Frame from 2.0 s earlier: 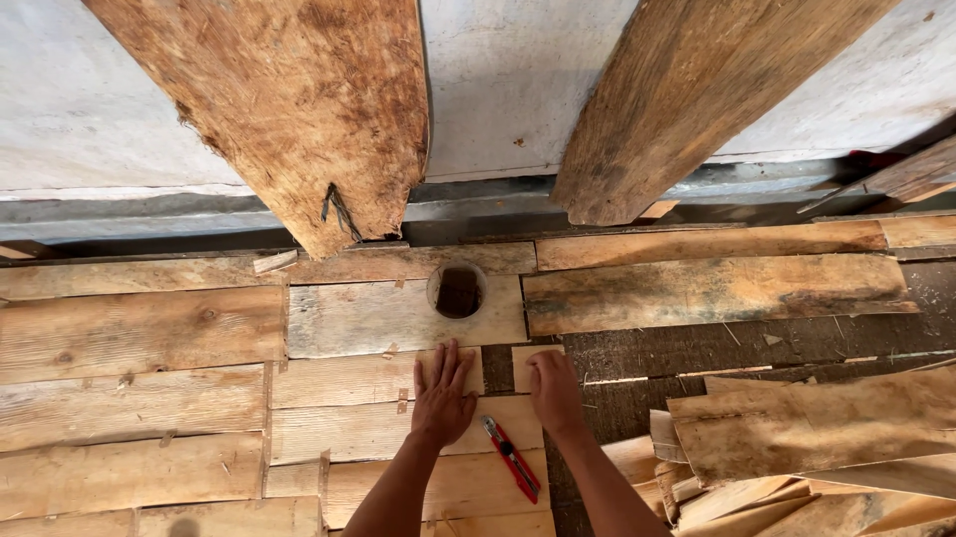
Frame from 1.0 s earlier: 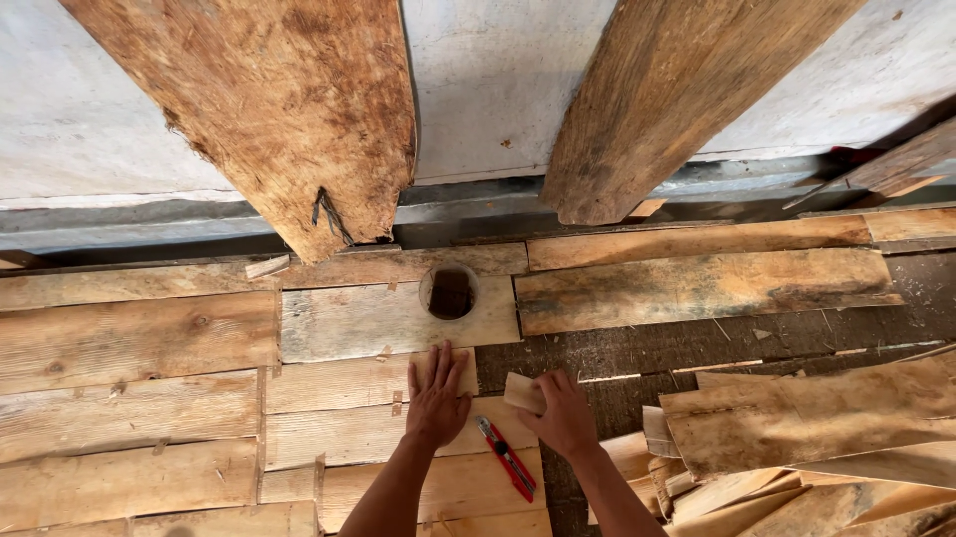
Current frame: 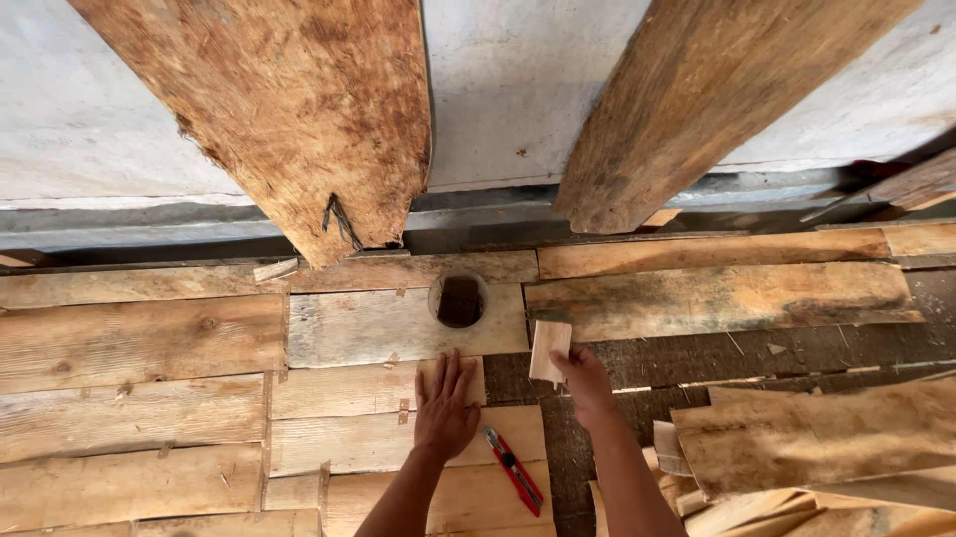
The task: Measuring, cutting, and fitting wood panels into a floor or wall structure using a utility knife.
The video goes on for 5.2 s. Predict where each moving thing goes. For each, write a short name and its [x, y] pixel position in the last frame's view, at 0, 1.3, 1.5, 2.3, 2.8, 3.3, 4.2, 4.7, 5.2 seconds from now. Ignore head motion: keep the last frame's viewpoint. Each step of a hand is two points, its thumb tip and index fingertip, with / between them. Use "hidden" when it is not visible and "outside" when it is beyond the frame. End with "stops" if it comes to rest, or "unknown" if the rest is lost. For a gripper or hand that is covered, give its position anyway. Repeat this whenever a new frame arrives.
red utility knife: [514, 470] [515, 476] [506, 452] [570, 431] [522, 433] [499, 429] [579, 452] [561, 469] [569, 471]
left hand: [474, 406]/[470, 358] [472, 409]/[474, 364] [465, 409]/[473, 375] [470, 426]/[476, 387] [470, 425]/[477, 387] [466, 423]/[478, 385] [480, 440]/[478, 400] [480, 413]/[476, 372] [511, 484]/[505, 444]
right hand: [553, 356]/[554, 355] [516, 450]/[525, 440] [504, 477]/[516, 449] [566, 441]/[576, 428] [522, 446]/[526, 418] [500, 454]/[509, 409] [582, 466]/[586, 458] [566, 481]/[571, 473] [573, 484]/[576, 481]

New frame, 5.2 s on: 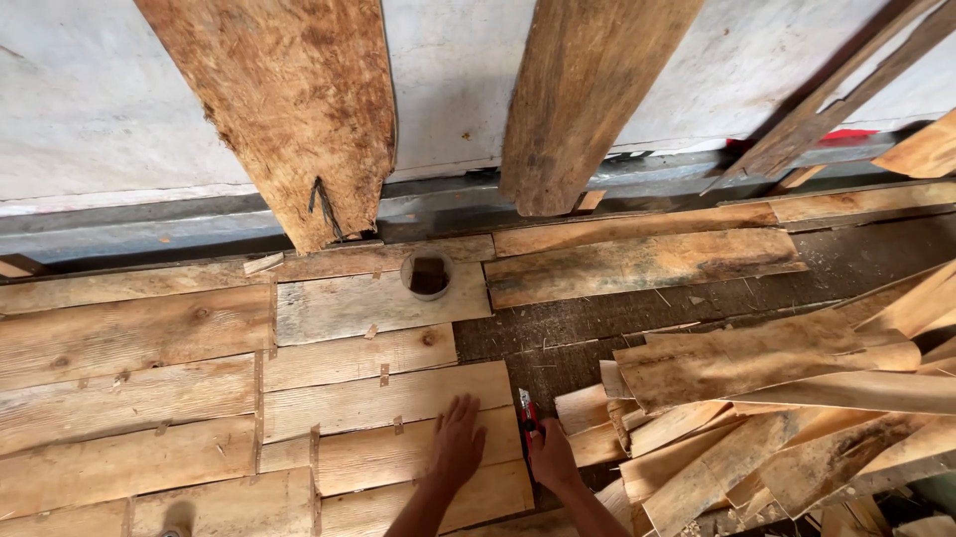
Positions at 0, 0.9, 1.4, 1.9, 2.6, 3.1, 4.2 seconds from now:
red utility knife: [532, 418] [571, 417] [688, 362] [666, 345] [682, 312] [656, 322] [653, 355]
long narrow pale veneer strip: [859, 391] [859, 391] [859, 391] [859, 391] [854, 399] [858, 452] hidden
wide stained veneer panel: [739, 358] [739, 358] [739, 358] [739, 352] [759, 353] [747, 362] [733, 376]
left hand: [481, 429]/[473, 397] [527, 421]/[520, 405] [608, 364]/[584, 345] [598, 362]/[602, 364] [594, 379]/[593, 378] [617, 386]/[602, 399] [721, 508]/[693, 527]
right hand: [536, 429]/[539, 427] [575, 417]/[568, 424] [679, 366]/[686, 369] [662, 360]/[674, 338] [674, 328]/[693, 322] [652, 339]/[665, 328] [658, 362]/[670, 339]

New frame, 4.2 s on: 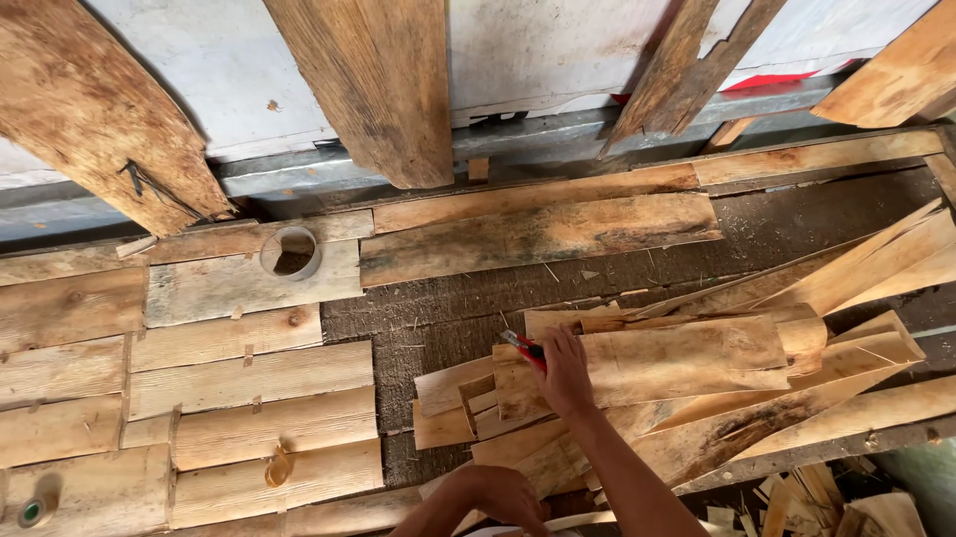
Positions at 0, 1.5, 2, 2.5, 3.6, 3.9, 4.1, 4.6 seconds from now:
red utility knife: [527, 351] [448, 356] [474, 327] [458, 294] [457, 295] [456, 300] [458, 308] [456, 311]
long narrow pale veneer strip: hidden [660, 346] [592, 314] [549, 293] [533, 281] stops
left hand: [552, 521]/[536, 533] [400, 373]/[388, 356] [370, 362]/[354, 366] [325, 345]/[312, 325] [339, 345]/[322, 317] stops
right hand: [532, 358]/[546, 333] [451, 369]/[460, 360] [475, 336]/[482, 319] [461, 304]/[464, 284] [472, 305]/[465, 286] [470, 306]/[465, 289] [472, 316]/[463, 290] [470, 322]/[459, 291]

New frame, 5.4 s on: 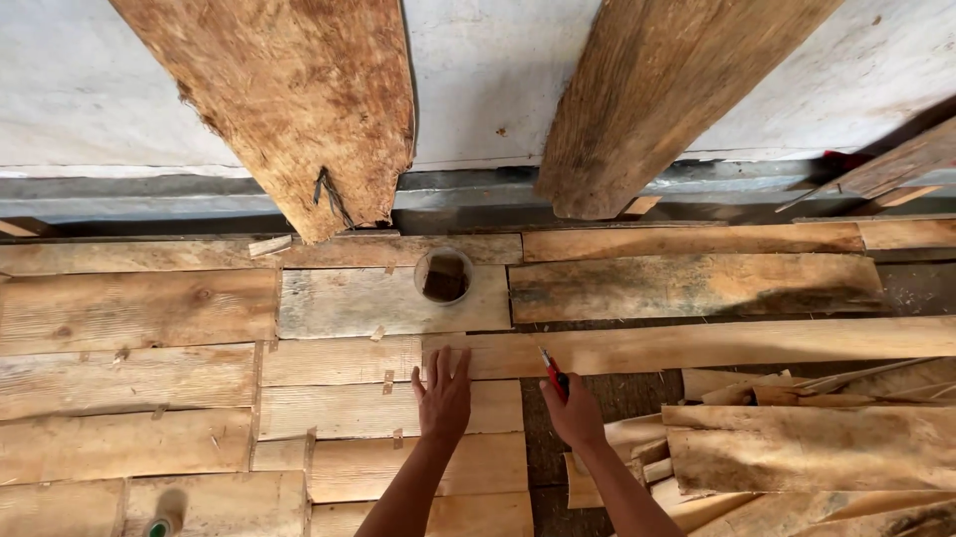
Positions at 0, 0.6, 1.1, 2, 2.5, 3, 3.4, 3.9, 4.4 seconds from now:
red utility knife: [556, 376] [543, 374] [520, 366] [515, 357] [513, 356] [513, 360] [512, 361] [513, 371] [513, 385]
left hand: [465, 385]/[463, 350] [502, 387]/[499, 351] [489, 386]/[496, 354] stops
right hand: [545, 384]/[558, 389] [533, 388]/[543, 386] [518, 383]/[526, 344] [512, 383]/[522, 339] [510, 380]/[522, 335] [511, 380]/[519, 338] [512, 382]/[520, 340] [513, 399]/[522, 358] [514, 412]/[520, 366]

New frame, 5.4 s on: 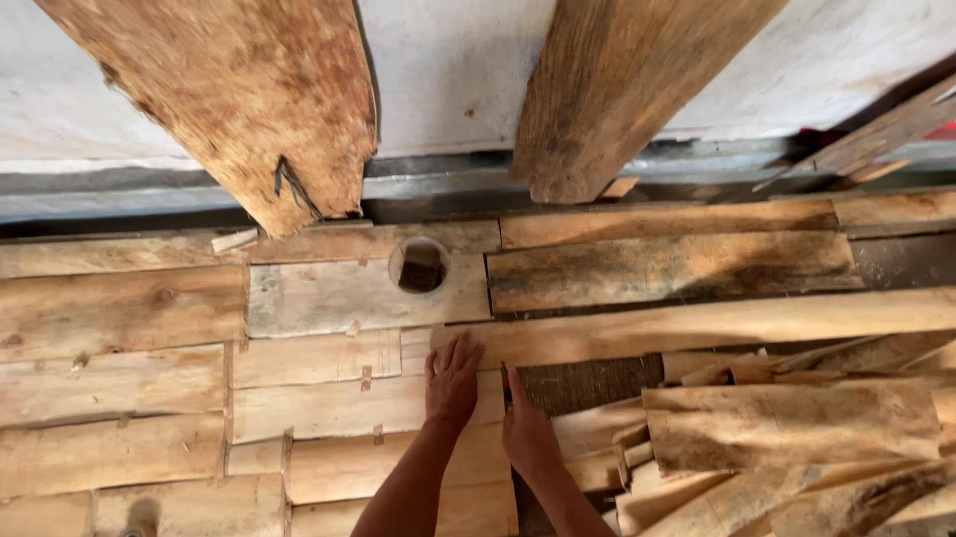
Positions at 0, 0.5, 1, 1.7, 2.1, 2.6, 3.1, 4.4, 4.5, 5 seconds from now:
red utility knife: [506, 382] [498, 347] [497, 346] [496, 367] [497, 375] [498, 370] [500, 380] [519, 364] [520, 349] [522, 341]
long narrow pale veneer strip: [695, 327] [689, 327] [688, 327] [696, 326] [723, 325] stops
left hand: [466, 370]/[477, 340] [467, 371]/[479, 342] [469, 370]/[480, 341] [467, 371]/[479, 342] [470, 367]/[479, 343] [476, 375]/[487, 341] [477, 371]/[488, 340] [471, 369]/[482, 346] [476, 366]/[476, 344] [415, 347]/[390, 336]
right hand: [507, 411]/[514, 366] [495, 368]/[505, 327] [496, 361]/[504, 323] [497, 395]/[504, 352] [498, 402]/[503, 356] [499, 392]/[506, 350] [501, 406]/[508, 359] [516, 382]/[523, 381] [515, 364]/[520, 362] [517, 351]/[519, 352]

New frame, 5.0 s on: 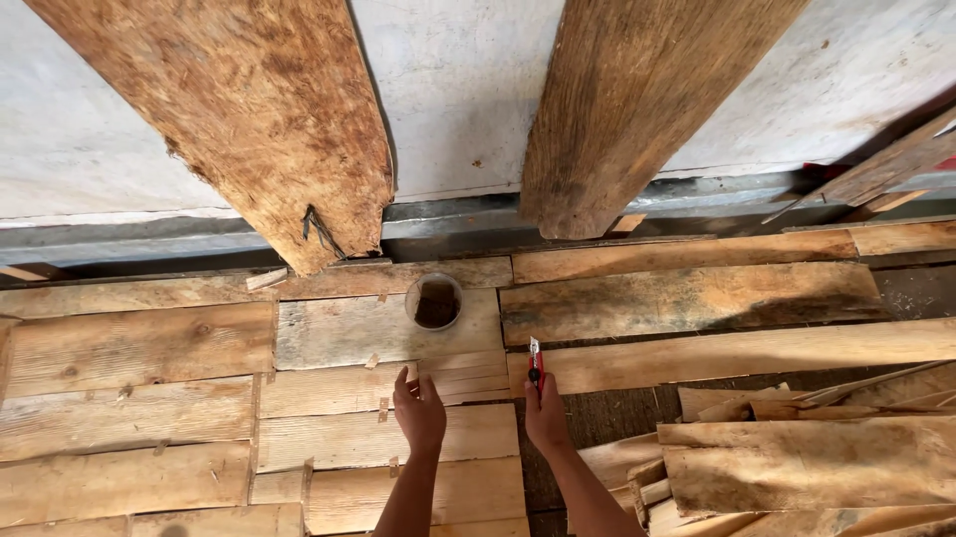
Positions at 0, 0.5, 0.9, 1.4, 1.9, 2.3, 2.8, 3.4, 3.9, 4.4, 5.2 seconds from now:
red utility knife: [535, 368] [533, 365] [525, 376] [477, 436] [493, 451] [493, 451] [493, 451] [493, 451] [493, 451] [478, 439] [494, 443]
long narrow pale veneer strip: [732, 352] [732, 352] [732, 352] [732, 352] [726, 348] [711, 351] [692, 354] [691, 354] [698, 352] [711, 352] [711, 352]
short split pale veneer piece: [462, 376] [465, 376] [411, 389] [378, 402] stops
left hand: [429, 374]/[407, 364] [460, 364]/[461, 363] [373, 392]/[365, 389] [411, 389]/[392, 374] [456, 391]/[454, 370] [455, 391]/[456, 369] [454, 393]/[455, 367] [460, 398]/[460, 366] [461, 395]/[459, 363] [455, 395]/[460, 364] [468, 385]/[457, 360]
right hand: [528, 378]/[531, 380] [528, 377]/[527, 380] [521, 386]/[528, 393] [488, 448]/[490, 427] [556, 390]/[549, 348] [536, 394]/[532, 352] [506, 393]/[501, 353] [507, 392]/[501, 353] [501, 394]/[504, 360] [477, 461]/[482, 429] [506, 462]/[506, 434]

